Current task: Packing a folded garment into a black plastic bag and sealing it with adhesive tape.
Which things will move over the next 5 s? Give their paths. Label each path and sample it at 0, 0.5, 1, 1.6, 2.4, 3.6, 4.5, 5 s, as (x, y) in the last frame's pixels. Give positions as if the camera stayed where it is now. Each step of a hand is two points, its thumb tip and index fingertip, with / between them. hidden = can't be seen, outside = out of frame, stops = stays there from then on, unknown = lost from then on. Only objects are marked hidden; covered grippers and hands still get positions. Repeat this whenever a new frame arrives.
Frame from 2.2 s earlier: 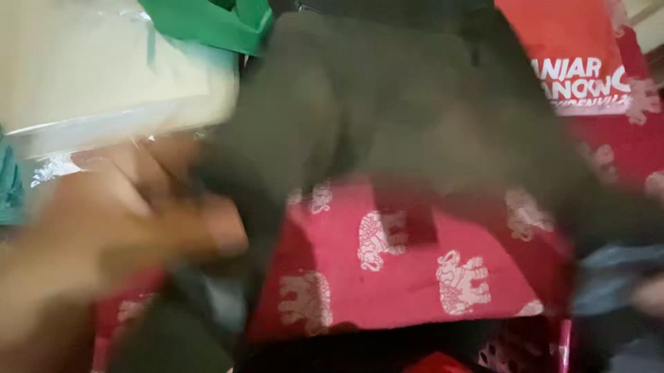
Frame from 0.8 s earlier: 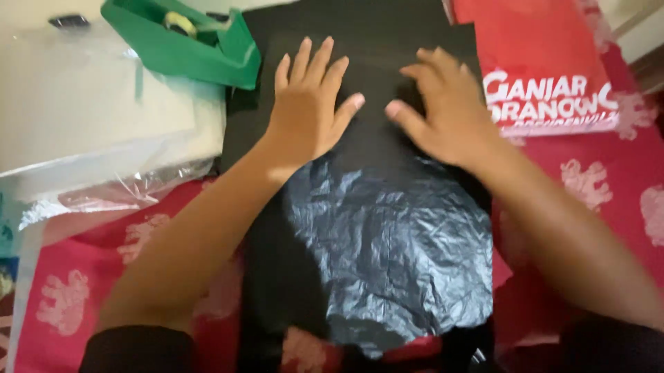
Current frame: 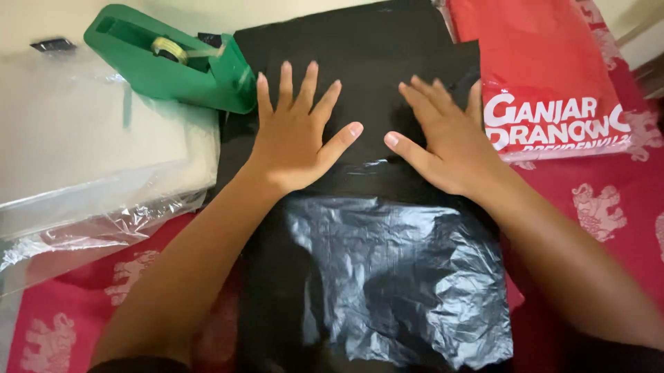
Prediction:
black plastic bag with handles: (371, 207) (372, 207) (371, 206) (371, 201) (376, 207) (382, 90) (374, 263) (372, 243)
left hand: (355, 131)/(331, 86) (346, 130)/(325, 82) (345, 130)/(324, 82) (316, 101)/(313, 72) (269, 211)/(262, 210) (179, 37)/(208, 62) (257, 186)/(248, 133) (366, 186)/(354, 115)
right hand: (389, 141)/(403, 90) (377, 147)/(391, 88) (378, 149)/(393, 91) (411, 122)/(415, 74) (476, 217)/(462, 206) (564, 123)/(536, 112) (558, 208)/(555, 163) (369, 197)/(386, 120)

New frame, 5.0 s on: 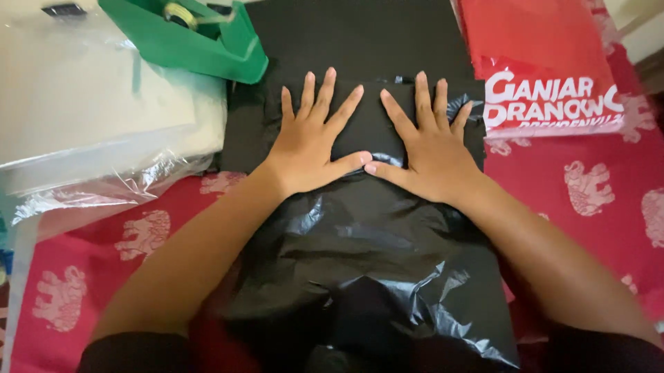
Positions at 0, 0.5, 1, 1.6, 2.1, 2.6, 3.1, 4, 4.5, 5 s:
black plastic bag with handles: (371, 212) (374, 211) (374, 213) (372, 214) (373, 211) (371, 213) (371, 211) (370, 212) (370, 142) (359, 153)
left hand: (367, 158)/(358, 89) (366, 157)/(358, 92) (364, 155)/(358, 93) (365, 155)/(357, 93) (366, 154)/(357, 95) (365, 152)/(356, 92) (325, 180)/(334, 145) (321, 229)/(338, 169) (333, 150)/(337, 79) (246, 175)/(233, 149)
right hand: (369, 168)/(388, 94) (370, 166)/(385, 97) (369, 164)/(384, 98) (369, 165)/(384, 100) (370, 164)/(383, 100) (371, 163)/(383, 99) (418, 185)/(414, 137) (411, 233)/(401, 165) (416, 138)/(418, 76) (465, 193)/(441, 163)

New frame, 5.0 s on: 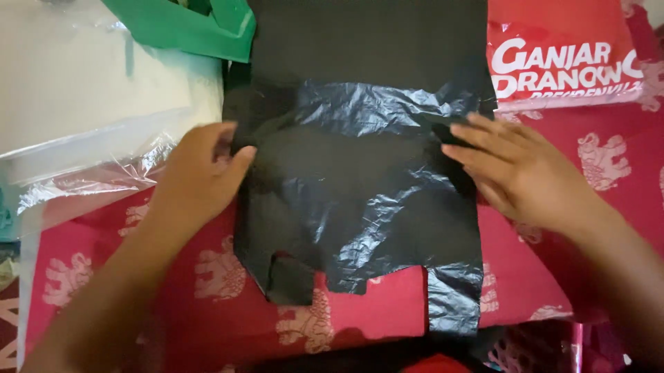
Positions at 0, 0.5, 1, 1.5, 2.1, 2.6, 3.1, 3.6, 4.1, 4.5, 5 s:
left hand: (249, 156)/(236, 130) (252, 194)/(234, 169) (224, 299)/(222, 211) (277, 117)/(271, 105) (370, 21)/outside (366, 25)/outside (367, 27)/outside (367, 29)/outside (366, 27)/outside (365, 27)/outside (346, 34)/(344, 20)
right hand: (474, 176)/(450, 145) (489, 218)/(470, 171) (502, 284)/(455, 260) (460, 161)/(454, 118) (378, 28)/outside (375, 34)/outside (374, 35)/outside (373, 38)/outside (375, 37)/outside (374, 38)/outside (413, 7)/outside

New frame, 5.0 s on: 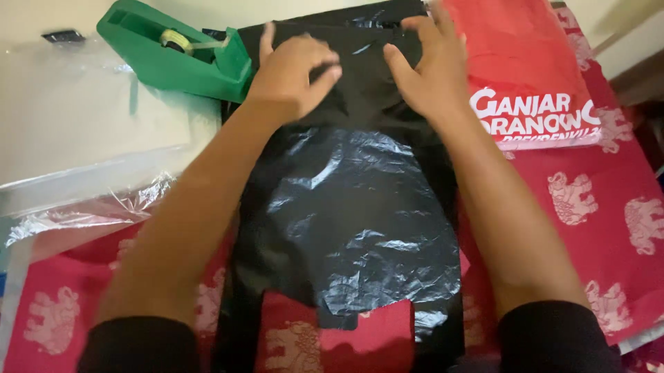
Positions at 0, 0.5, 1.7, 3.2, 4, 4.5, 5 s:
black plastic bag with handles: (351, 164) (350, 155) (353, 153) (369, 251) (360, 163) (356, 208) (347, 243)
left hand: (334, 74)/(332, 63) (223, 146)/(255, 132) (253, 173)/(279, 159) (252, 210)/(271, 195) (281, 114)/(275, 112) (260, 165)/(263, 146) (251, 197)/(249, 186)
right hand: (390, 53)/(408, 27) (465, 176)/(437, 150) (472, 172)/(443, 159) (473, 229)/(463, 216) (448, 121)/(458, 113) (453, 170)/(451, 161) (440, 168)/(443, 170)

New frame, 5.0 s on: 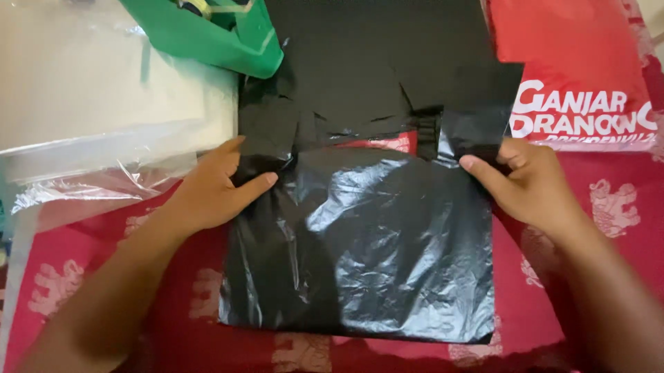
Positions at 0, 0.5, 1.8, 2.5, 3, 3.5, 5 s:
black plastic bag with handles: (363, 238) (361, 243) (364, 258) (370, 240) (375, 152) (378, 177) (357, 191)
left hand: (266, 181)/(263, 170) (263, 191)/(265, 175) (252, 194)/(262, 175) (239, 165)/(245, 154) (246, 219)/(253, 198) (251, 255)/(254, 236) outside/(376, 321)
right hand: (471, 166)/(474, 168) (463, 201)/(462, 187) (477, 195)/(465, 167) (511, 174)/(504, 172) (510, 223)/(495, 204) (496, 265)/(479, 255) (346, 233)/(323, 186)

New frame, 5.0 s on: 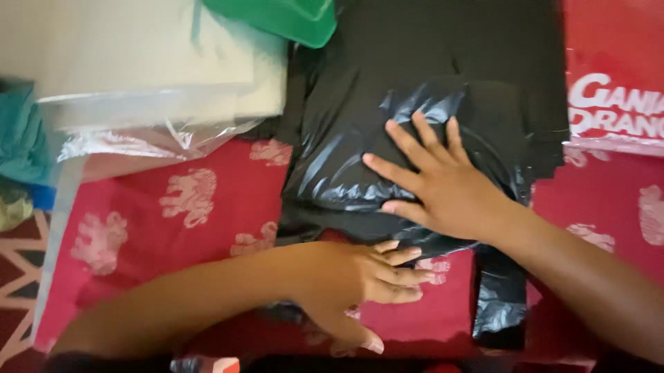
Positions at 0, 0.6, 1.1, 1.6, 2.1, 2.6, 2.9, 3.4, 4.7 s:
black plastic bag with handles: (407, 166) (412, 158) (411, 154) (407, 157) (408, 156) (417, 161) (417, 161) (418, 163) (417, 136)
left hand: (370, 343)/(418, 297) (385, 145)/(377, 78) (391, 155)/(389, 87) (391, 155)/(390, 89) (390, 156)/(389, 89) (329, 149)/(339, 113) (255, 273)/(288, 232) (281, 273)/(306, 234) (327, 114)/(326, 93)
right hand: (388, 209)/(371, 158) (424, 167)/(444, 103) (421, 163)/(435, 104) (420, 164)/(433, 106) (420, 164)/(432, 106) (504, 190)/(509, 149) (551, 324)/(521, 258) (537, 298)/(516, 277) (528, 132)/(525, 138)

